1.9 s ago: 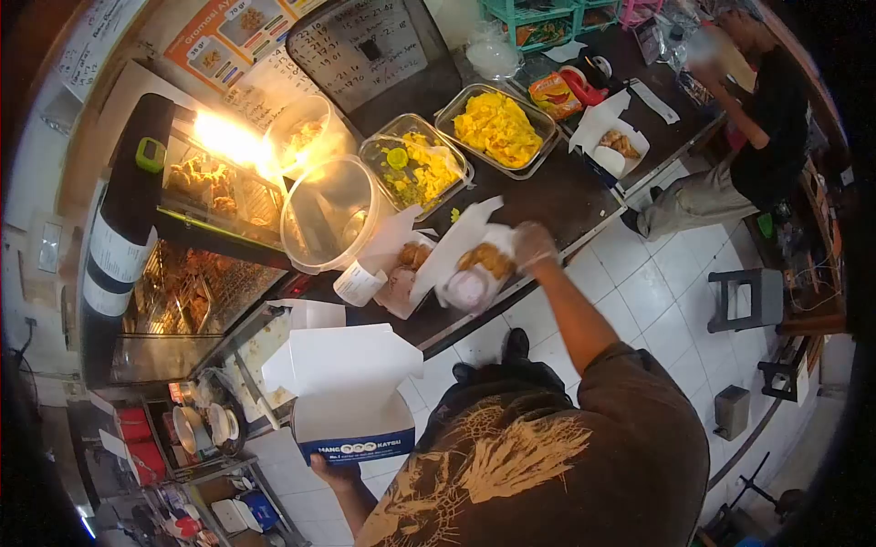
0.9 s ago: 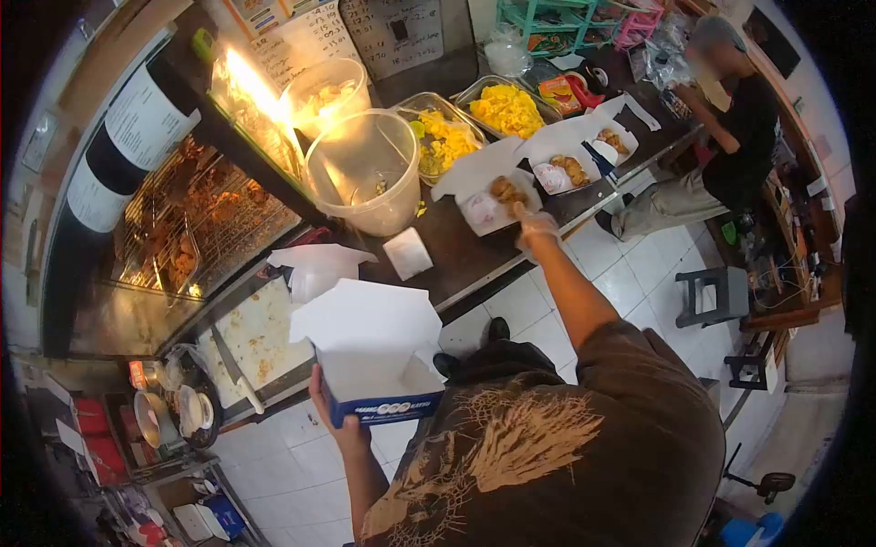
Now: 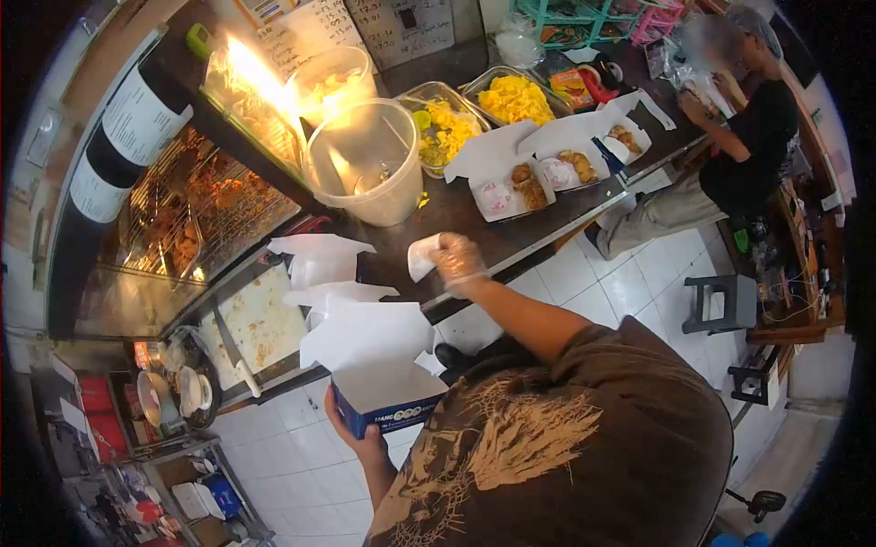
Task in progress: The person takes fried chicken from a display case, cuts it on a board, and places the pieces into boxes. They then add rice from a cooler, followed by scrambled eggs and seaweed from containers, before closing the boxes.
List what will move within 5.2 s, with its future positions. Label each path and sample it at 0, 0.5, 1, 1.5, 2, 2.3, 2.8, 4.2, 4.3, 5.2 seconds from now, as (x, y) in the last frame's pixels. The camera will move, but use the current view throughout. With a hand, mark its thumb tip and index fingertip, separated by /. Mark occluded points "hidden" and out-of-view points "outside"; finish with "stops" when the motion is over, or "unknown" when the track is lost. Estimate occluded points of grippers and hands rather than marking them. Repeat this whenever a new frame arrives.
blue and white takeout box: (381, 369) (417, 328) (468, 285) (470, 276) (556, 212) (536, 264) (460, 270) hidden hidden (457, 261)
blue and white takeout box: (390, 410) (441, 364) (486, 324) (479, 322) (440, 284) (434, 229) (416, 217) stops
white paper receipt: (426, 256) (555, 167) stops
white paper receipt: hidden hidden hidden hidden hidden hidden hidden hidden (606, 98) (592, 66)
left hand: (373, 427)/(329, 386) (426, 381)/(365, 343) (483, 338)/(419, 286) (475, 335)/(419, 274) (438, 316)/(393, 279) (451, 266)/(399, 249) (418, 287)/(427, 286) (604, 100)/(600, 90) (598, 88)/(597, 79) (602, 101)/(583, 73)
right hand: (431, 251)/(438, 243) (567, 174)/(575, 182) (499, 259)/(510, 215) (518, 263)/(514, 229) (611, 177)/(603, 178) (580, 208)/(581, 198) (450, 244)/(449, 239) (642, 116)/(639, 92) (650, 118)/(648, 98) (628, 136)/(623, 120)

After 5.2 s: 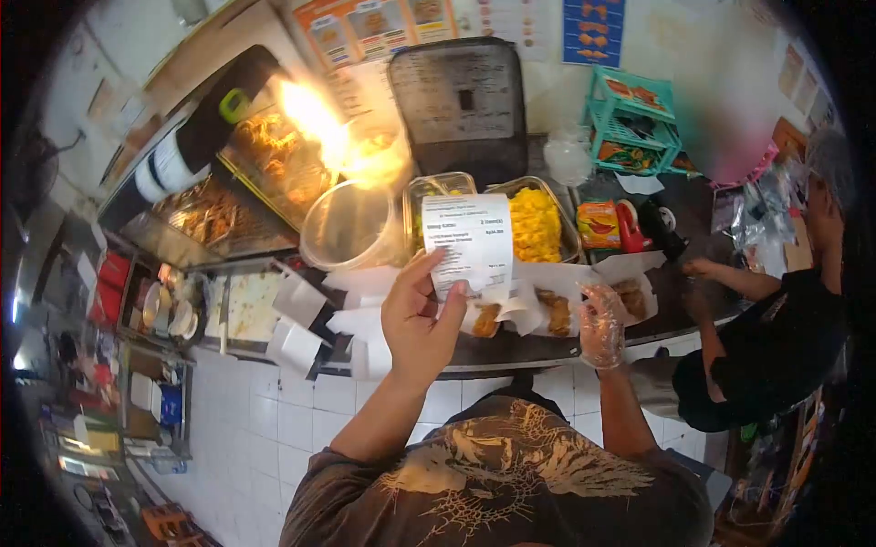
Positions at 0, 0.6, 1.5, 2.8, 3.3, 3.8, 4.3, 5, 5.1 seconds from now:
white paper receipt: (468, 246) (312, 367) (322, 382) (416, 312) (483, 364) (453, 305) (455, 314) (458, 326) (460, 325)
portion of seaweed: hidden hidden (391, 285) (624, 290) stops
left hand: (461, 289)/(440, 255) (297, 401)/(281, 384) (315, 395)/(306, 382) (399, 327)/(403, 306) (477, 344)/(486, 320) (454, 262)/(442, 239) (451, 268)/(441, 259) (457, 274)/(448, 260) (460, 273)/(449, 259)
right hand: (587, 310)/(587, 291) (448, 335)/(446, 314) (371, 275)/(366, 269) (641, 292)/(654, 291) (656, 289)/(672, 252) (457, 223)/(453, 219) (436, 211)/(434, 209) (463, 248)/(446, 238) (460, 250)/(441, 236)

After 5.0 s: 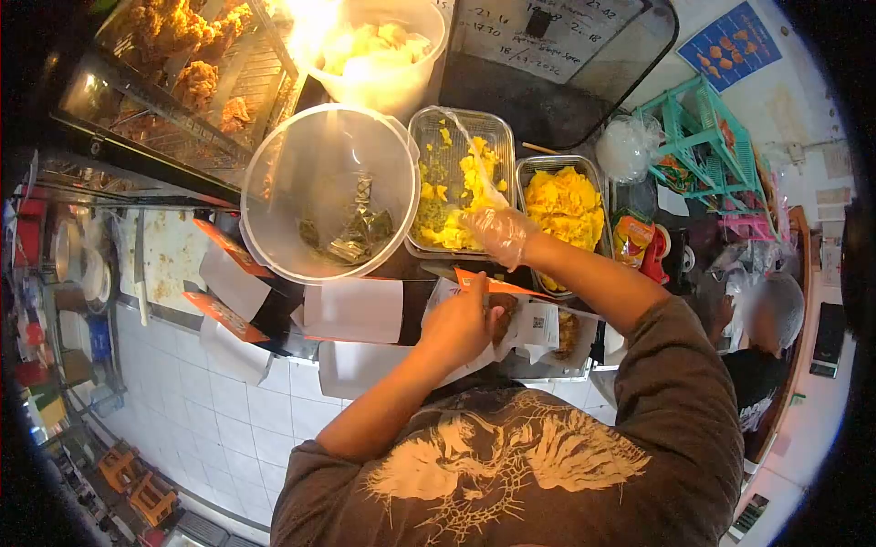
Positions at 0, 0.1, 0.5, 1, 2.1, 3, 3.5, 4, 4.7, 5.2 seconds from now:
white paper receipt: (472, 362) (475, 360) (477, 362) (476, 359) hidden (655, 307) stops
small green scoop: hidden hidden hidden (437, 193) (631, 330) (656, 344) (596, 217) (451, 163) stops
portion of scrambled egg: hidden hidden (431, 223) (438, 192) (626, 345) (632, 340) stops
left hand: (497, 313)/(481, 280) (499, 312)/(483, 278) (501, 315)/(483, 278) (502, 317)/(485, 273) (608, 389)/(610, 355) (666, 340)/(680, 320) (515, 439)/(514, 425) (369, 468)/(367, 466) (315, 425)/(313, 428) (422, 451)/(424, 441)
right hand: (491, 245)/(468, 222) (486, 248)/(462, 217) (443, 240)/(426, 212) (442, 199)/(443, 176) (644, 361)/(652, 339) (679, 387)/(697, 366) (670, 313)/(676, 267) (611, 265)/(607, 227) (555, 360)/(564, 347) (514, 421)/(501, 397)

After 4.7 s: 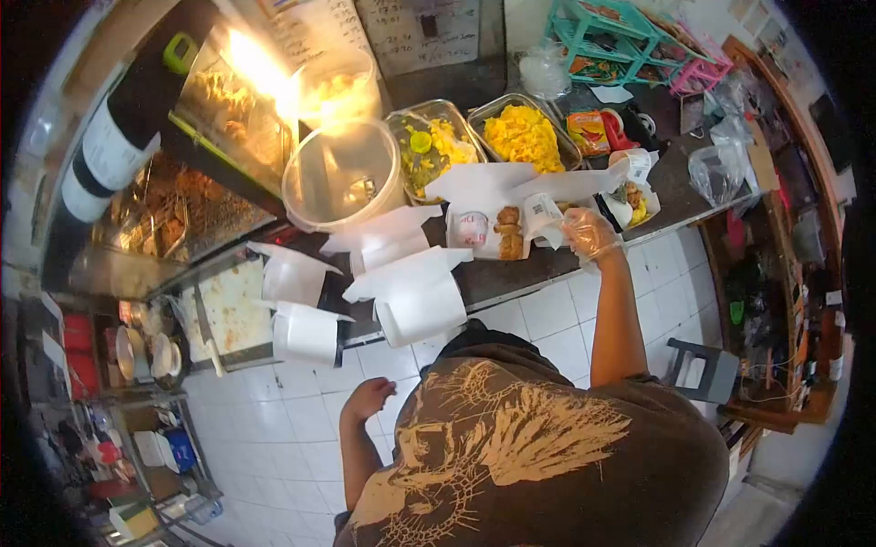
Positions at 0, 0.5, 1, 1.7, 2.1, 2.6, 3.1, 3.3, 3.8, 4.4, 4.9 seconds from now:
blue and white takeout box: (416, 301) (416, 301) (406, 298) (329, 320) (185, 321) hidden hidden hidden hidden hidden hidden
left hand: (393, 385)/(393, 393) (480, 325)/(479, 319) (329, 364)/(321, 356) (290, 365)/(288, 349) (246, 394)/(248, 386) (259, 463)/(262, 462) (236, 502)/(239, 501) (221, 496)/(225, 496) (143, 454)/(148, 455) (83, 430)/(87, 429) (52, 365)/(52, 366)
right hand: (565, 228)/(569, 218) (539, 256)/(523, 253) (407, 340)/(402, 326) (311, 345)/(331, 322) (167, 311)/(159, 274) (147, 443)/(155, 429) (157, 449)/(159, 440) (141, 429)/(143, 425) (79, 389)/(79, 392) (54, 354)/(53, 349) (61, 354)/(60, 354)

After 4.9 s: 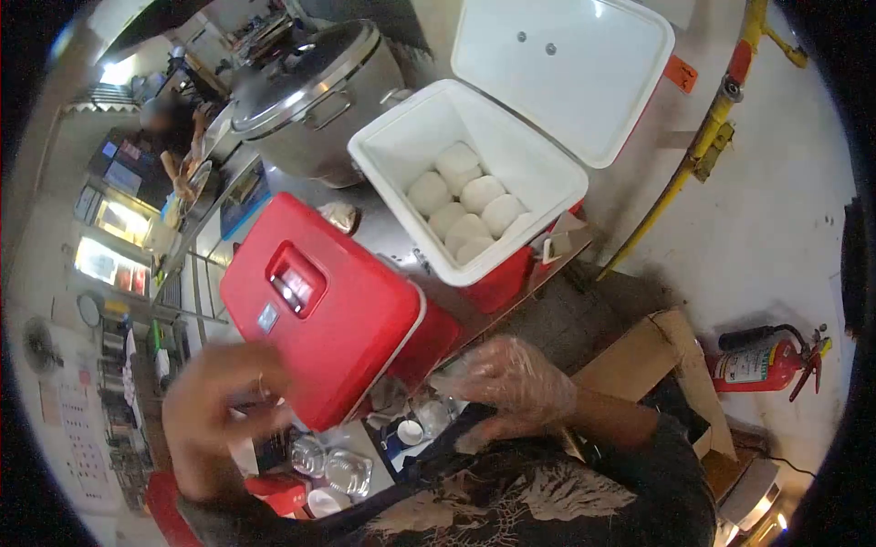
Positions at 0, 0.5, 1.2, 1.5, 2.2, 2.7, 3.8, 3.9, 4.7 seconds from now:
bunch of wrapped rice portions: (465, 235) (466, 252) (475, 244) (471, 234) (397, 80) outside outside outside hidden
wrapped rice portion: (502, 215) (502, 215) (502, 215) (501, 216) (498, 219) (488, 205) outside outside hidden
left hand: (298, 412)/(285, 388) (475, 251)/(475, 247) (488, 261)/(499, 262) (471, 247)/(491, 230) (349, 89)/(406, 55) outside outside outside unknown
right hand: (471, 448)/(433, 386) (597, 362)/(602, 354) (623, 284)/(628, 265) (551, 164)/(549, 143) (476, 211)/(476, 211) (474, 238)/(465, 233) outside outside unknown

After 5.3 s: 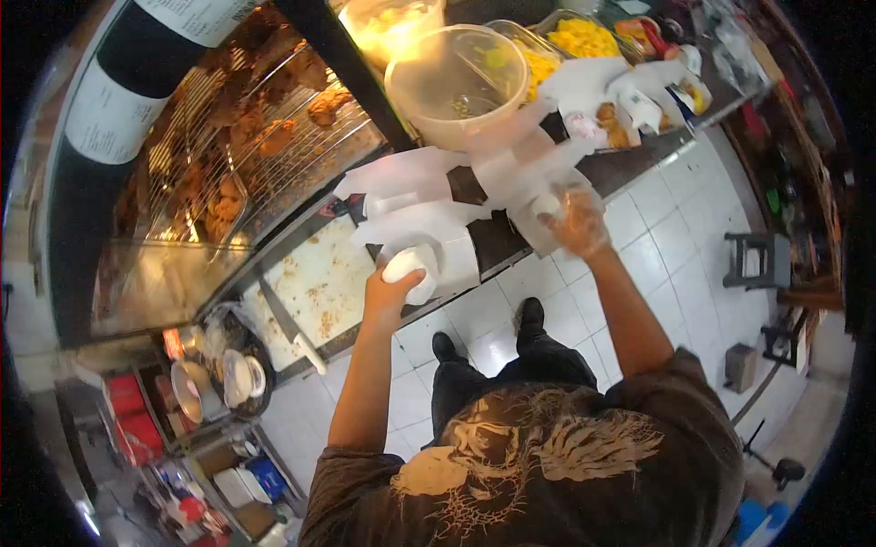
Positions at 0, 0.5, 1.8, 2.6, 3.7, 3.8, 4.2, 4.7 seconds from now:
bunch of wrapped rice portions: (411, 271) (396, 280) hidden hidden hidden hidden hidden hidden
fried chicken cutlets: hidden hidden hidden hidden hidden (183, 129) (202, 286) (310, 275)
left hand: (421, 272)/(411, 256) (401, 280)/(398, 263) (398, 209)/(397, 197) (357, 421)/(359, 420) (359, 446)/(364, 445) (361, 444)/(366, 444) (322, 411)/(330, 410) (314, 363)/(325, 367)
right hand: (535, 223)/(546, 192) (410, 291)/(399, 264) (514, 165)/(488, 160) (178, 200)/(162, 184) (186, 139)/(176, 125) (180, 145)/(168, 132) (219, 301)/(194, 293) (303, 277)/(307, 259)

